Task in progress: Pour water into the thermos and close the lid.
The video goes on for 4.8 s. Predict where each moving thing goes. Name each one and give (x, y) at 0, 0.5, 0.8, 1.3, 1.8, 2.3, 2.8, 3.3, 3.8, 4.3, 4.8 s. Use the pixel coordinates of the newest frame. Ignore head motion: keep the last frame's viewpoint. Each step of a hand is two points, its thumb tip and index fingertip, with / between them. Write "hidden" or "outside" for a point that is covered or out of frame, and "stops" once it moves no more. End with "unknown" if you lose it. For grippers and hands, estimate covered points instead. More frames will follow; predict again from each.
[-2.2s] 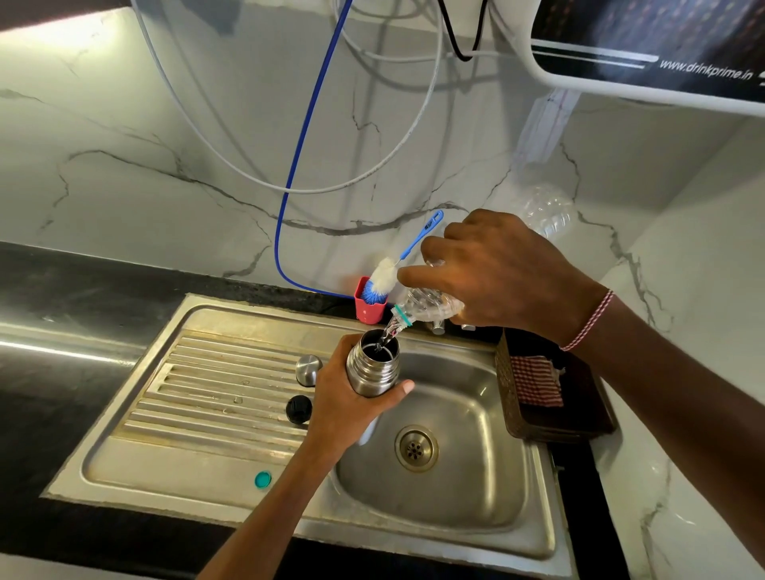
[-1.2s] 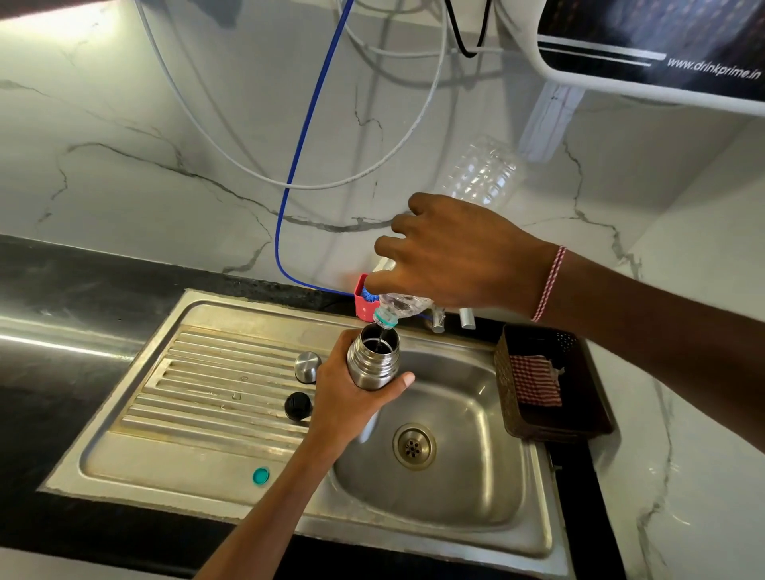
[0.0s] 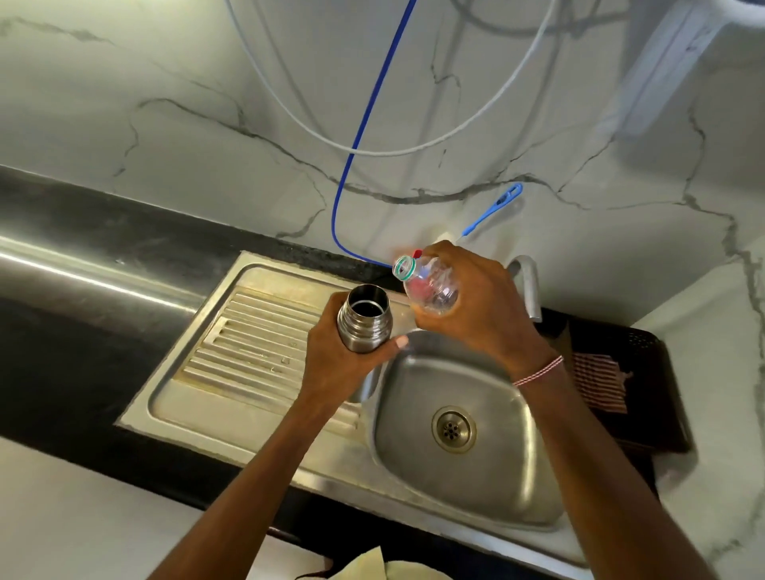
stainless steel thermos: (365, 341) (291, 317) (292, 321) stops
clear plastic bottle: (448, 297) (368, 300) (357, 296) (351, 290) (366, 338) (392, 390) (437, 392) (452, 385) (464, 409) (456, 398) (405, 381)
teal bottle cap: (305, 441) (305, 441) (305, 441) (305, 441) (305, 441) (314, 400) (406, 349) (417, 344) (415, 340) (408, 333) (375, 347)
left hand: (406, 344)/(368, 301) (318, 315)/(283, 287) (315, 322)/(285, 294) (316, 325)/(287, 296) (310, 433)/(304, 410) (322, 407)/(318, 391) (400, 351)/(399, 339) (414, 350)/(407, 338) (406, 337)/(414, 326) (401, 332)/(410, 320) (373, 349)/(375, 331)
right hand: (412, 309)/(423, 257) (345, 308)/(368, 274) (338, 307)/(362, 278) (335, 305)/(360, 276) (345, 354)/(366, 326) (362, 404)/(381, 370) (388, 389)/(411, 363) (401, 386)/(429, 356) (404, 392)/(402, 372) (395, 382)/(401, 362) (370, 392)/(381, 348)

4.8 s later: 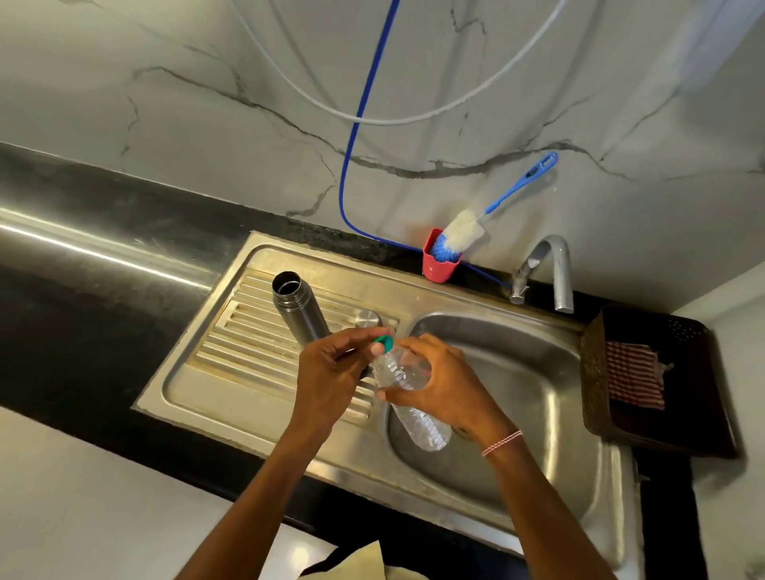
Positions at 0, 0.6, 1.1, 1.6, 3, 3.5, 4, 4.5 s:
stainless steel thermos: (302, 312) (299, 311) (295, 310) (293, 310) (375, 346) (413, 382) (411, 399) (413, 402)
clear plastic bottle: (412, 392) (300, 239) (293, 249) (293, 251) (301, 257) stops
teal bottle cap: (384, 343) (294, 205) (282, 217) (278, 220) (288, 225) stops
black thermos stopper: (357, 368) (357, 368) (357, 368) (357, 368) (409, 273) (437, 321) (435, 340) (441, 340)
left hand: (381, 347)/(382, 327) (312, 310)/(266, 279) (305, 306)/(274, 279) (301, 304)/(272, 279) (409, 349)/(384, 303) (459, 383)/(429, 329) (458, 398)/(430, 340) (465, 408)/(438, 351)
right hand: (377, 393)/(390, 343) (293, 244)/(308, 206) (287, 251)/(298, 218) (289, 259)/(304, 223) (403, 278)/(409, 239) (433, 361)/(428, 293) (407, 379)/(442, 327) (408, 373)/(448, 317)

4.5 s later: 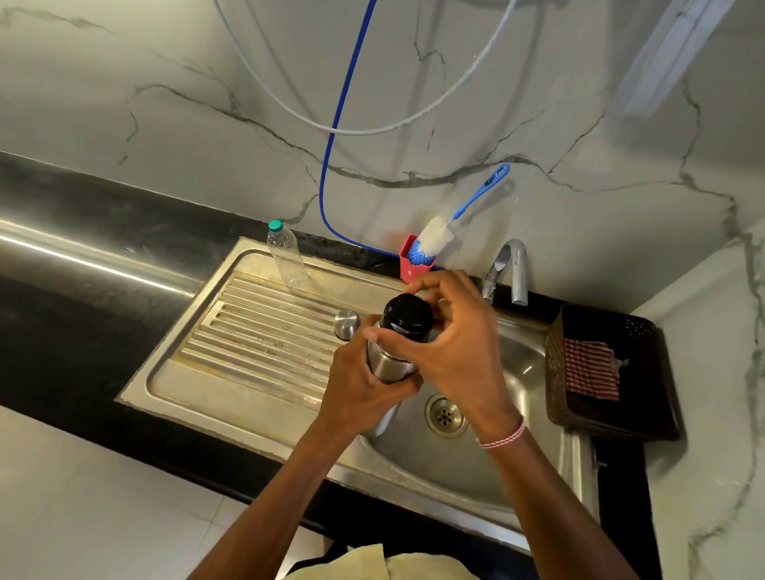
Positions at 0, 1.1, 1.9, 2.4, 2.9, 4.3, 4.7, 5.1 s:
stainless steel thermos: (384, 377) (383, 380) (368, 380) (368, 384) (359, 388) (274, 394) (267, 390) (337, 379)
black thermos stopper: (406, 317) (397, 317) (388, 313) (401, 314) (395, 312) (279, 334) (278, 330) (353, 324)
steel thermos cup lid: (345, 323) (345, 323) (345, 323) (345, 323) (345, 323) (344, 325) (347, 301) (357, 296)
left hand: (425, 374)/(403, 325) (423, 371)/(397, 319) (410, 369)/(387, 325) (414, 377)/(400, 332) (409, 377)/(387, 333) (301, 367)/(277, 343) (298, 365)/(276, 336) (373, 364)/(352, 331)
right hand: (371, 334)/(407, 289) (398, 341)/(399, 293) (377, 333)/(393, 289) (377, 323)/(381, 288) (379, 296)/(400, 308) (342, 336)/(340, 315) (340, 298)/(348, 283) (355, 301)/(361, 269)

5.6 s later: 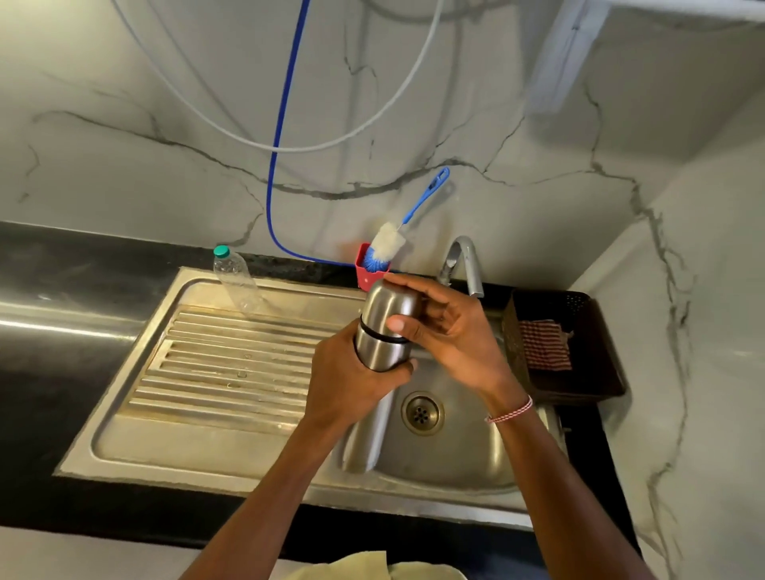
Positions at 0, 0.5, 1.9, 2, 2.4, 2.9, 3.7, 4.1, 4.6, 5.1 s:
stainless steel thermos: (373, 395) (383, 403) (380, 405) (381, 407) (382, 415) (386, 436) (367, 424) (360, 436) (328, 411) (309, 374)
steel thermos cup lid: (390, 310) (407, 312) (404, 314) (407, 316) (414, 324) (424, 344) (408, 350) (401, 365) (326, 343) (308, 339)
left hand: (412, 367)/(390, 341) (435, 365)/(403, 333) (426, 370)/(403, 350) (429, 371)/(406, 350) (432, 382)/(412, 354) (437, 405)/(421, 369) (418, 403)/(400, 371) (409, 421)/(398, 384) (363, 394)/(341, 369) (339, 384)/(312, 328)
right hand: (391, 322)/(393, 277) (377, 322)/(414, 286) (416, 322)/(418, 288) (408, 326)/(421, 281) (401, 334)/(411, 280) (398, 339)/(397, 302) (392, 320)/(396, 330) (377, 346)/(377, 338) (375, 348)/(364, 331) (293, 370)/(316, 343)

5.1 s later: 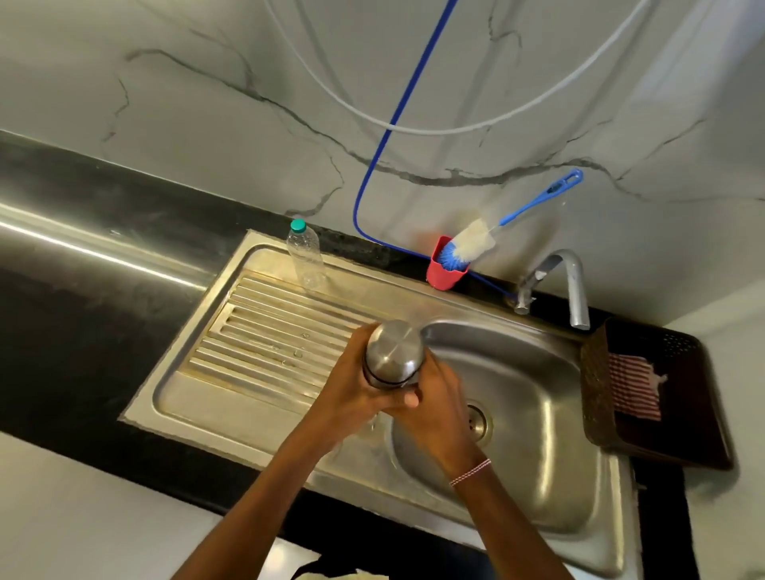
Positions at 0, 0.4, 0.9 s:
stainless steel thermos: (385, 385) (382, 315) (377, 273)
steel thermos cup lid: (394, 352) (403, 289) (392, 246)
left hand: (418, 405)/(393, 333) (359, 340)/(333, 309) (342, 331)/(325, 305)
right hand: (369, 378)/(393, 348) (367, 315)/(402, 292) (363, 272)/(390, 252)

